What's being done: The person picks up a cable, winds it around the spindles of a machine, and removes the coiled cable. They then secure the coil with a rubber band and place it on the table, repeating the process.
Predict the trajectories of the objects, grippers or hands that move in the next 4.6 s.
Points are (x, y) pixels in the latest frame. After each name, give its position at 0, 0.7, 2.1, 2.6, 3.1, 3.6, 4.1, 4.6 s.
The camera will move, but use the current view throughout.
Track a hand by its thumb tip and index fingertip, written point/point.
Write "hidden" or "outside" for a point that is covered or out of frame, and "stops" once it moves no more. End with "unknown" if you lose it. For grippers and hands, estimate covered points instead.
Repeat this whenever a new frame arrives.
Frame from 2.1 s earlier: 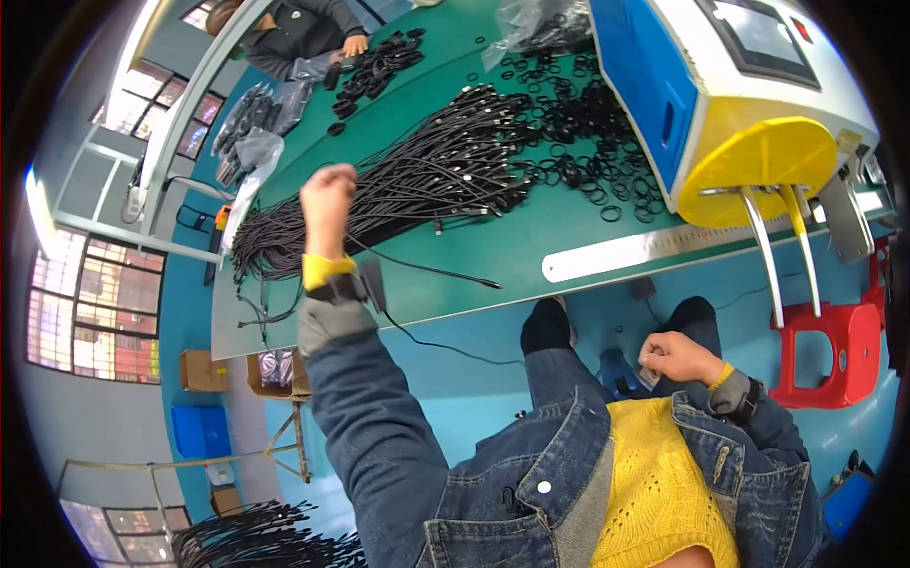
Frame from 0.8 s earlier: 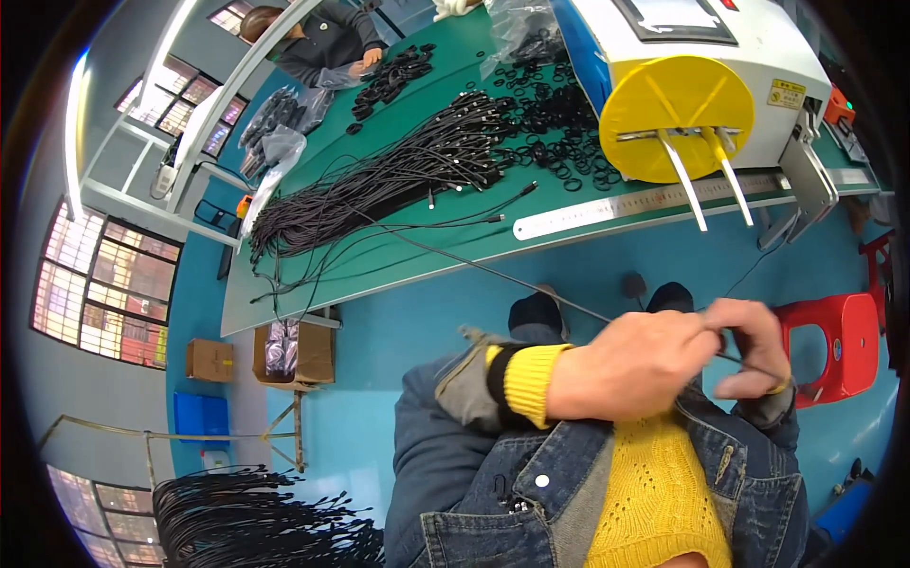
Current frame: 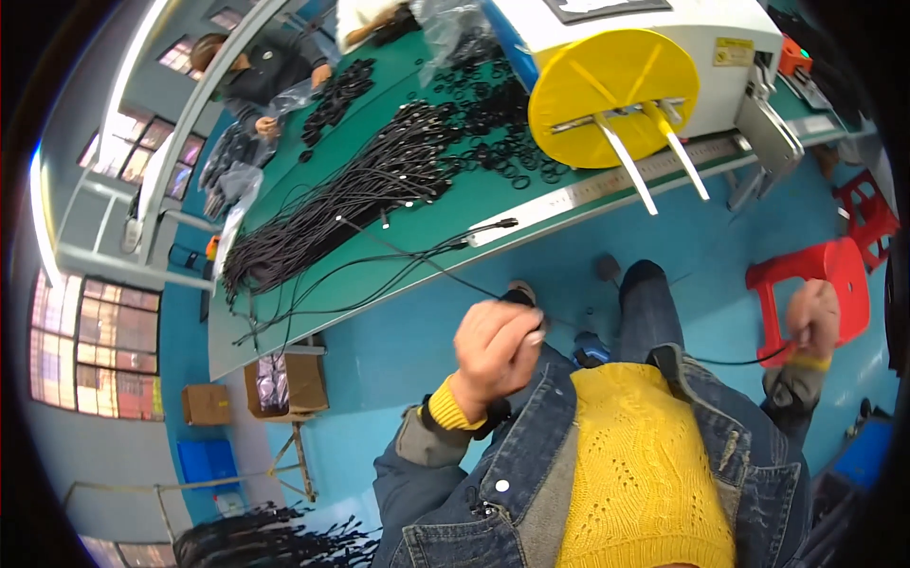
black cable: (526, 315) (585, 279) (600, 148) (584, 140) (594, 150) (633, 156) (653, 150) (643, 156)
left hand: (539, 324)/(531, 309) (426, 238)/(425, 240) (600, 151)/(598, 142) (589, 146)/(588, 134) (587, 164)/(583, 146) (602, 189)/(600, 166) (645, 173)/(660, 142) (649, 186)/(645, 181)
right hand: (825, 293)/(820, 311) (877, 290)/(877, 303) (664, 144)/(670, 137) (682, 182)/(686, 181) (682, 268)/(681, 268) (678, 281)/(676, 281) (680, 195)/(681, 192) (666, 186)/(675, 191)

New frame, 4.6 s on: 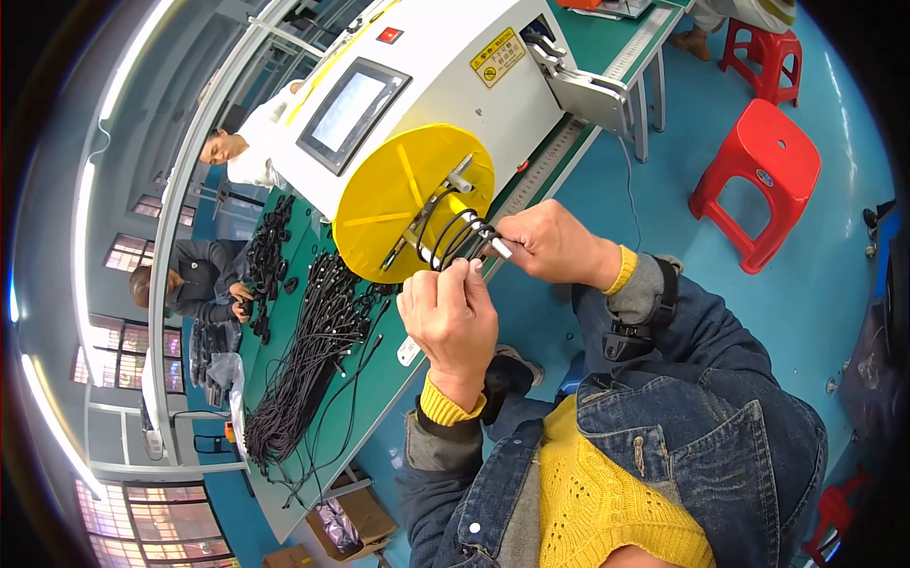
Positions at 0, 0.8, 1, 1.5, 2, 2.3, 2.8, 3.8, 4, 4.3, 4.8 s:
black cable: (458, 241) (458, 240) (458, 243) (469, 245) (477, 247) (528, 306) (486, 368) (495, 388) (483, 395) (464, 403) (445, 386)
left hand: (473, 267)/(464, 268) (469, 273)/(441, 243) (467, 265)/(426, 231) (471, 267)/(438, 235) (488, 264)/(470, 267) (531, 317)/(516, 325) (458, 354)/(497, 345) (518, 392)/(513, 397) (504, 392)/(502, 398) (480, 401)/(480, 403) (457, 379)/(462, 380)
right hand: (498, 246)/(510, 243) (501, 239)/(491, 207) (491, 247)/(464, 169) (483, 263)/(467, 205) (487, 251)/(487, 220) (531, 311)/(530, 288) (487, 351)/(482, 338) (503, 383)/(499, 374) (486, 387)/(477, 378) (468, 392)/(458, 385) (427, 280)/(435, 281)

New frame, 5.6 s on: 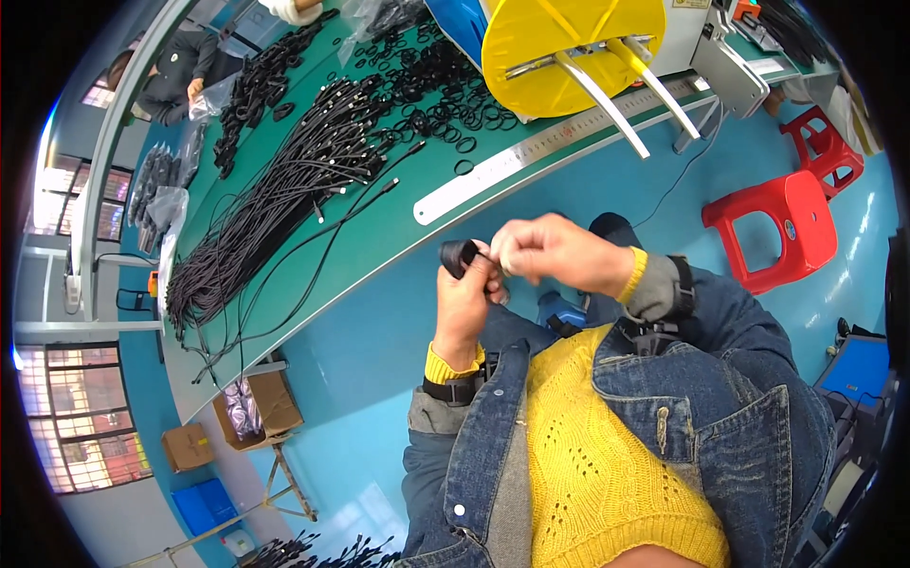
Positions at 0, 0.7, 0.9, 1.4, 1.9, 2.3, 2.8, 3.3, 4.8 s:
black cable: (461, 261) (514, 284) (507, 288) (511, 287) (517, 294) (475, 289) (300, 198) hidden hidden
black cable: (314, 277) (314, 277) (314, 277) (314, 277) (314, 277) (314, 277) (314, 277) (314, 277) (341, 264)
black cable: (277, 264) (277, 264) (277, 264) (277, 264) (277, 264) (277, 264) (277, 264) (277, 264) (363, 334)
black rubber band: (485, 254) (518, 308) (506, 299) hidden hidden hidden hidden hidden hidden
left hand: (486, 251)/(489, 253) (540, 304)/(535, 294) (540, 307)/(536, 291) (533, 298)/(544, 298) (502, 272)/(523, 284) (477, 283)/(492, 292) (272, 183)/(299, 183) (367, 219)/(363, 209) (314, 328)/(322, 334)
right hand: (503, 259)/(508, 274) (527, 292)/(506, 271) (523, 266)/(526, 251) (525, 320)/(511, 253) (521, 323)/(494, 261) (550, 292)/(521, 225) (584, 291)/(568, 268) (577, 289)/(568, 271) (603, 160)/(588, 145)

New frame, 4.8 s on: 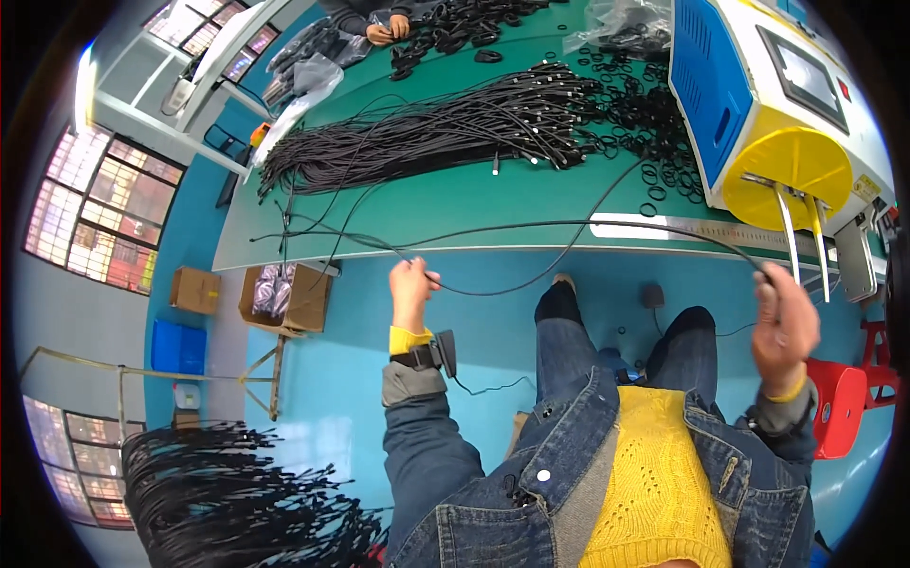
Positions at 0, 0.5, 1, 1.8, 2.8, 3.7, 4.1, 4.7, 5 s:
black cable: (526, 224) (657, 247) (798, 290) (659, 195) (677, 179) (732, 217) (729, 217) (726, 211) (724, 210)
black cable: (462, 291) (431, 196) (457, 183) stops
left hand: (423, 260)/(424, 268) (364, 192)/(344, 192) (410, 120)/(394, 111) (765, 231)/(764, 215) (748, 214)/(747, 199) (771, 266)/(782, 238) (784, 266)/(793, 228) (778, 241)/(808, 212) (775, 256)/(786, 202)

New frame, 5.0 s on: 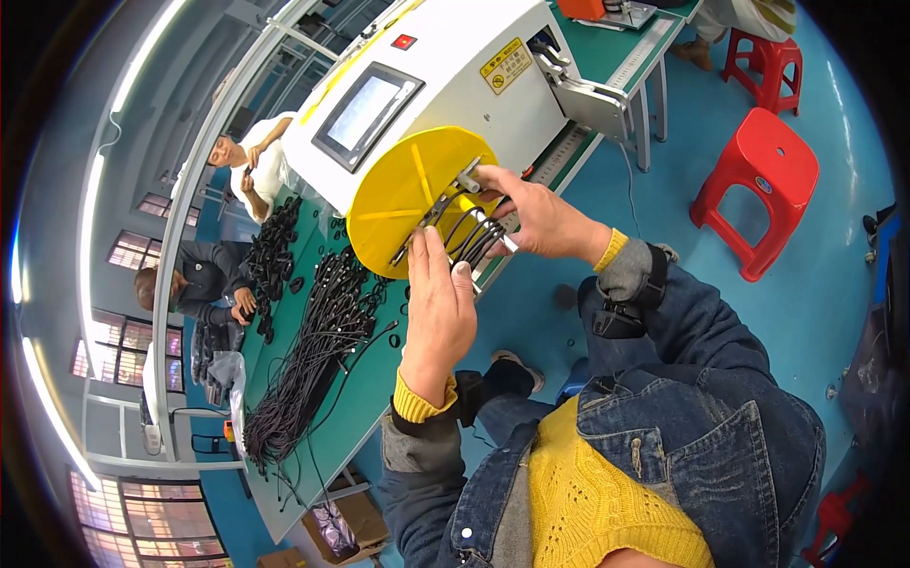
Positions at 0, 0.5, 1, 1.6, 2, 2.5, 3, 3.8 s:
black cable: (472, 239) (479, 241) (535, 292) (530, 377) (532, 371) (536, 371) (503, 379) (441, 382)
left hand: (463, 270)/(427, 231) (475, 261)/(468, 238) (526, 306)/(513, 284) (542, 359)/(546, 369) (537, 355)/(547, 373) (549, 373)/(558, 386) (529, 382)/(526, 383) (460, 374)/(461, 373)
right hand: (484, 245)/(474, 181) (486, 247)/(485, 205) (527, 278)/(530, 252) (543, 349)/(536, 335) (528, 361)/(523, 348) (539, 365)/(531, 357) (515, 371)/(500, 361) (472, 372)/(481, 381)

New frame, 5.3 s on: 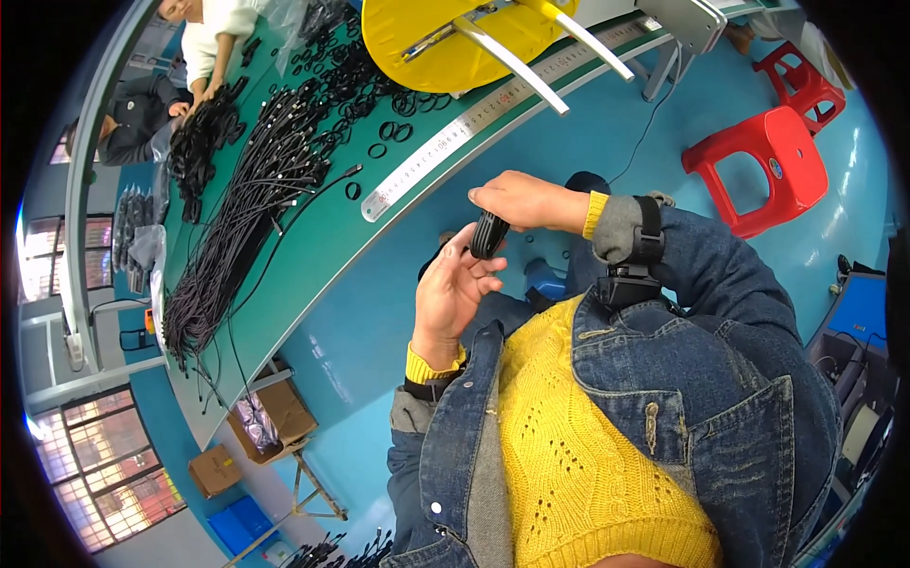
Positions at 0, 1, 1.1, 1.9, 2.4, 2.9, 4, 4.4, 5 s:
black cable: (488, 236) (497, 264) (493, 266) hidden hidden hidden hidden hidden hidden
black cable: (260, 274) (260, 274) (260, 274) (263, 284) (288, 309) (420, 289) (415, 103) (475, 92) (517, 62)
left hand: (465, 244)/(482, 234) (526, 263)/(519, 263) (520, 271)/(516, 274) (317, 213)/(311, 205) (311, 231)/(312, 215) (554, 195)/(561, 171) (446, 76)/(437, 63) (477, 103)/(466, 80) (551, 76)/(550, 33)
right hand: (470, 194)/(499, 220) (471, 246)/(489, 243) (465, 249)/(484, 244) (522, 252)/(531, 256) (505, 203)/(495, 161) (651, 126)/(650, 94) (598, 137)/(597, 138) (597, 153)/(596, 154) (608, 119)/(608, 116)

